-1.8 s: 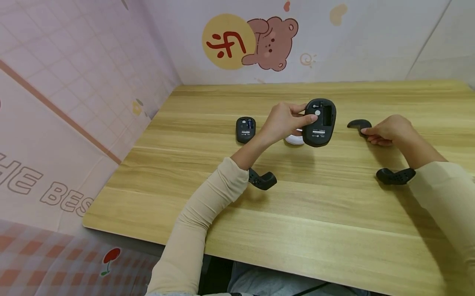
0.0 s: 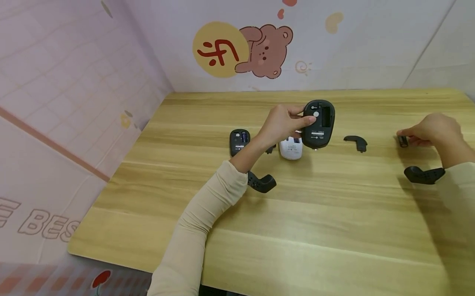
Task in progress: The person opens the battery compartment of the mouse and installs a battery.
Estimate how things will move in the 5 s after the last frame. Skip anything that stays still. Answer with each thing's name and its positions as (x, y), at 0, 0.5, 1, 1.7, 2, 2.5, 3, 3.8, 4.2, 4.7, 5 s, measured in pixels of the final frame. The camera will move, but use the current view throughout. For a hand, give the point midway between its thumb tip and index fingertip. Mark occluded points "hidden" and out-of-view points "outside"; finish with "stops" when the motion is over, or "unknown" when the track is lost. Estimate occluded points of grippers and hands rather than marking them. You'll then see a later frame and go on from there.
black and gold battery: (403, 141) (402, 141) (394, 137) (378, 122) (369, 119) (352, 113) (344, 107) (329, 107) (328, 112) (327, 116) (327, 118)
right hand: (408, 140) (407, 140) (399, 136) (379, 121) (367, 116) (353, 105) (345, 99) (331, 102) (329, 105) (328, 109) (328, 112)

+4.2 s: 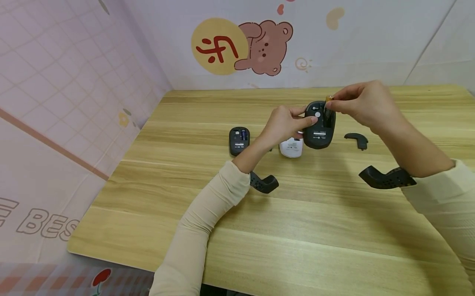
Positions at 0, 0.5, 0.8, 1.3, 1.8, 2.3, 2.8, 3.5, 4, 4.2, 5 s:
black and gold battery: (328, 109) (327, 114) (327, 115) (325, 116) (327, 115) (325, 119) stops
right hand: (329, 102) (329, 107) (328, 110) (326, 110) (327, 104) (325, 109) (324, 108) (324, 110) (325, 110) (326, 110) (328, 112)

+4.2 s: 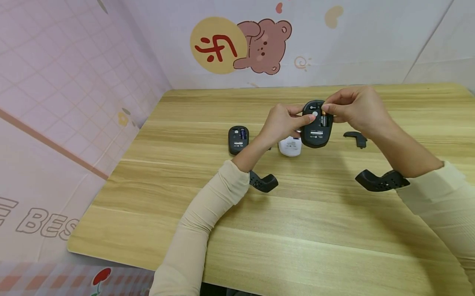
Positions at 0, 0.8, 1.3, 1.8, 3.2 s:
large black wireless mouse: (317, 124) (318, 125) (323, 126) (331, 128) (335, 140)
black and gold battery: (324, 118) (325, 119) (329, 120) (338, 120) (339, 134)
left hand: (315, 112) (317, 113) (319, 116) (328, 118) (332, 134)
right hand: (324, 108) (327, 110) (331, 111) (346, 106) (367, 112)

